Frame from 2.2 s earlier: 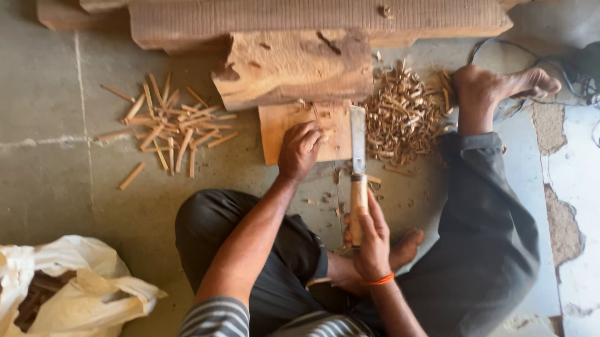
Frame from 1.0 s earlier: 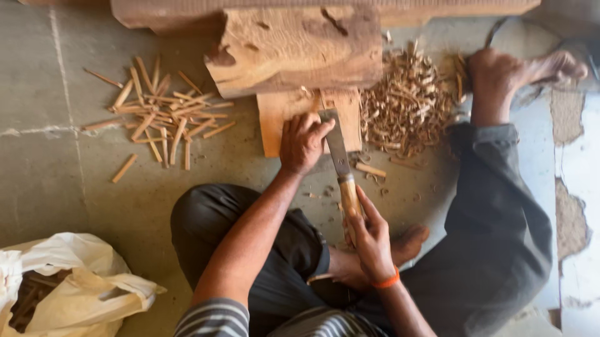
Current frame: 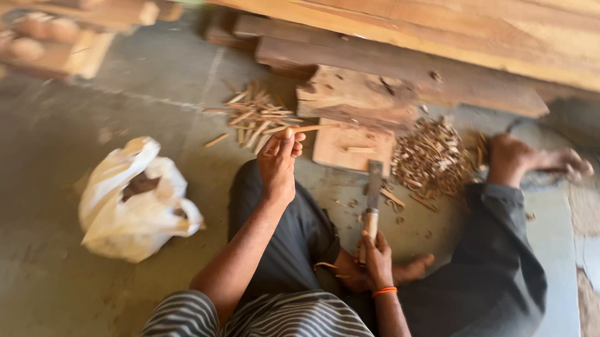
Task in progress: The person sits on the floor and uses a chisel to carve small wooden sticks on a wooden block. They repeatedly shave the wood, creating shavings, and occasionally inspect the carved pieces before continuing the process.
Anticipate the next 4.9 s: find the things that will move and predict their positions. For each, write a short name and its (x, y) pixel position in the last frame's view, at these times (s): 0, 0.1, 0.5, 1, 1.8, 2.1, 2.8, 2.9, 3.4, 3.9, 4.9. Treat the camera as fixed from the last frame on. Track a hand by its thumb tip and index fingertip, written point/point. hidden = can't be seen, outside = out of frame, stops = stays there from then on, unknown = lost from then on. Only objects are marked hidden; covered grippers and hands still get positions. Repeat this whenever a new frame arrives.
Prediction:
wooden-handled chisel: (372, 211) (373, 210) (382, 212) (372, 220) (533, 261) (531, 259) (521, 260) (521, 257) (514, 255) (500, 251) (366, 199)
small wooden stick: (309, 128) (299, 131) (235, 159) hidden hidden hidden hidden hidden hidden hidden hidden
small wooden stick: (392, 198) (392, 198) (392, 198) (392, 198) (392, 198) (392, 198) (392, 198) (392, 198) (409, 216) (380, 157) (353, 136)
thin brown wood strip: (424, 202) (424, 202) (424, 202) (424, 202) (424, 202) (424, 202) (425, 178) (419, 160) (419, 160) hidden hidden
left hand: (291, 133)/(297, 129) (278, 139)/(283, 131) (213, 177)/(214, 158) (253, 152)/(251, 146) (382, 257)/(404, 246) (377, 250)/(381, 250) (423, 185)/(423, 179) (419, 184)/(422, 175) (410, 215)/(410, 206) (375, 154)/(375, 147) (351, 155)/(355, 144)
right hand: (365, 233)/(364, 230) (366, 233)/(365, 231) (377, 232)/(375, 230) (367, 246)/(368, 240) (499, 277)/(498, 272) (505, 276)/(500, 272) (497, 273)/(494, 267) (496, 272)/(492, 267) (488, 272)/(486, 266) (471, 265)/(471, 262) (367, 224)/(375, 213)

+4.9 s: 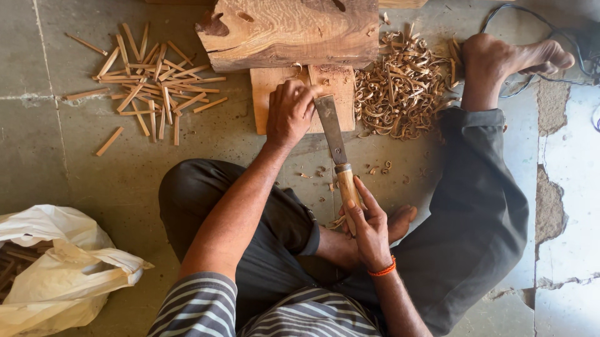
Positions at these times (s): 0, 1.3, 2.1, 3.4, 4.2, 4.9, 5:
wooden-handled chisel: (342, 168) (357, 147) (354, 176) (371, 173) (346, 175) (333, 141) (333, 137)
small wooden stick: (312, 79) (316, 86) (319, 83) (320, 84) (321, 87) (312, 79) (310, 78)
left hand: (313, 102)/(316, 89) (320, 111)/(318, 101) (321, 108)/(324, 86) (318, 108)/(328, 101) (321, 106)/(326, 106) (318, 107)/(326, 102) (319, 108)/(325, 100)
right hand: (349, 203)/(354, 180) (361, 181)/(361, 161) (358, 212)/(364, 189) (374, 209)/(379, 185) (351, 210)/(358, 188) (335, 173)/(342, 154) (337, 171)/(344, 152)

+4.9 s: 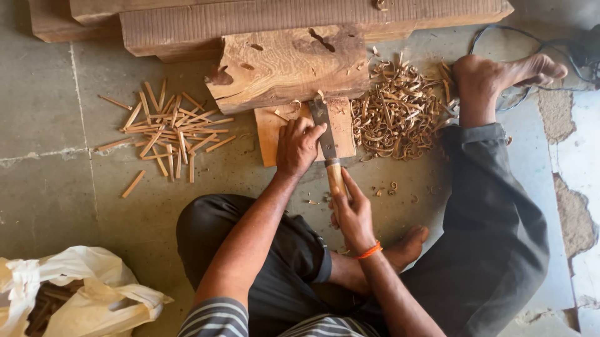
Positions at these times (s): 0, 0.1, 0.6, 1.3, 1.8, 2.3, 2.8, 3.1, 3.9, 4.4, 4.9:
wooden-handled chisel: (332, 161) (332, 158) (364, 184) (360, 186) (359, 187) (357, 190) (344, 186) (333, 162) (351, 175) (343, 187) (334, 178)
left hand: (316, 131)/(322, 127) (317, 132)/(321, 124) (317, 131)/(326, 123) (314, 131)/(325, 120) (317, 132)/(327, 117) (315, 130)/(329, 113) (320, 133)/(322, 128) (317, 134)/(322, 129) (322, 131)/(321, 123) (316, 131)/(318, 126) (316, 132)/(317, 130)
right hand: (336, 192)/(342, 173) (338, 189)/(344, 170) (369, 217)/(375, 195) (364, 220)/(370, 198) (362, 222)/(368, 200) (363, 226)/(367, 203) (349, 218)/(355, 196) (338, 194)/(344, 173) (354, 210)/(359, 187) (349, 221)/(355, 199) (337, 202)/(345, 180)

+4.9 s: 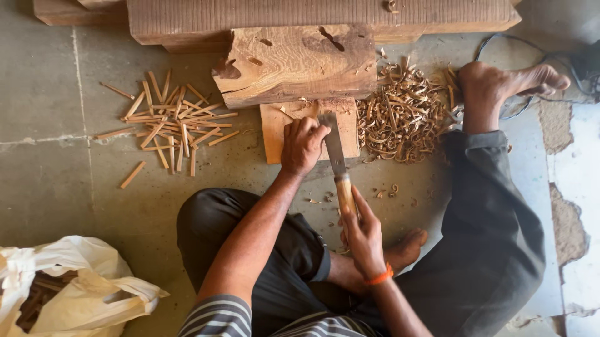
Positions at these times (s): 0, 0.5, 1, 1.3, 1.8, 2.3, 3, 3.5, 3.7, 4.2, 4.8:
wooden-handled chisel: (341, 177) (359, 191) (355, 191) (354, 190) (355, 204) (351, 204) (355, 197) (346, 189) (341, 170) (338, 163) (363, 196)
small wooden stick: (317, 109) (316, 107) (286, 161) (309, 155) (320, 124) (326, 112) (322, 112) stops
left hand: (324, 129)/(326, 127) (317, 118)/(311, 115) (267, 176)/(247, 153) (298, 151)/(296, 138) (312, 120)/(309, 119) (324, 136)/(323, 127) (326, 138)/(325, 125) (324, 134)/(330, 129) (322, 132)/(328, 125) (327, 138)/(332, 127) (327, 139)/(322, 134)
right hand: (343, 201)/(351, 179) (361, 223)/(367, 199) (356, 223)/(361, 202) (356, 220)/(360, 199) (356, 233)/(360, 209) (353, 235)/(357, 212) (360, 231)/(363, 209) (349, 219)/(356, 197) (343, 201)/(350, 180) (344, 198)/(348, 177) (366, 226)/(369, 204)

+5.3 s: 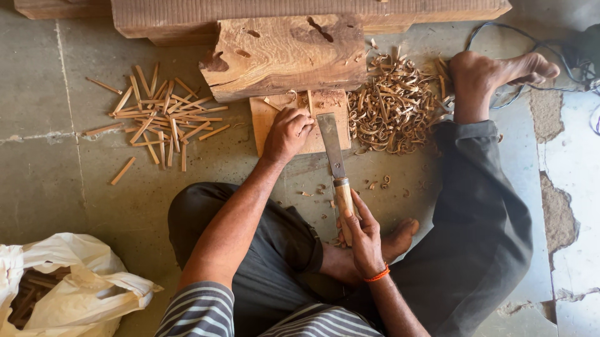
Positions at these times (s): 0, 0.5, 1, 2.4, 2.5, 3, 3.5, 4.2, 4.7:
wooden-handled chisel: (340, 182) (340, 183) (329, 174) (350, 179) (348, 177) (306, 212) (327, 217) (383, 191) (349, 170)
thin wood sliver: (275, 105) (275, 105) (275, 105) (275, 105) (275, 105) hidden hidden (373, 136) hidden
left hand: (314, 127)/(309, 123) (314, 127)/(310, 122) (312, 126)/(316, 121) (189, 101)/(182, 98) (215, 101)/(209, 98) (315, 132)/(310, 126) (347, 157)/(347, 146) (360, 135)/(373, 133) (184, 192)/(176, 188)
right hand: (346, 213)/(350, 191) (344, 213)/(347, 191) (330, 202)/(338, 183) (349, 212)/(351, 193) (350, 209)/(352, 191) (344, 228)/(346, 215) (354, 228)/(355, 216) (379, 216)/(375, 204) (344, 203)/(341, 197)

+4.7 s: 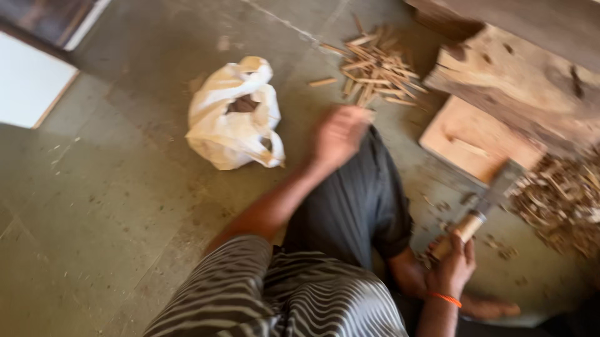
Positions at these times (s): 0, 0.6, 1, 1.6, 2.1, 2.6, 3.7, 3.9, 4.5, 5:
wooden-handled chisel: (476, 215) (471, 203) (497, 227) (523, 215) (475, 149) (464, 178) stops
white plastic bag: (236, 114) (231, 128) (226, 149) (221, 175) (216, 174) (217, 173) (243, 167) stops
handful of wooden sticks: hidden hidden hidden hidden hidden hidden (284, 197) (322, 224) (500, 244) (471, 240)
loose wood shavings: (487, 242) (487, 242) (487, 242) (487, 242) (487, 242) (572, 255) (555, 271) (555, 271) outside outside
left hand: (357, 124)/(356, 118) (263, 99)/(258, 91) unknown
right hand: (455, 234)/(454, 229) (453, 222)/(454, 219) (477, 249)/(479, 247) (514, 242)/(521, 235) (452, 183)/(467, 182) (506, 256)/(517, 249) (454, 226)/(452, 211) (471, 224)/(468, 208) outside (598, 282)/(596, 296)

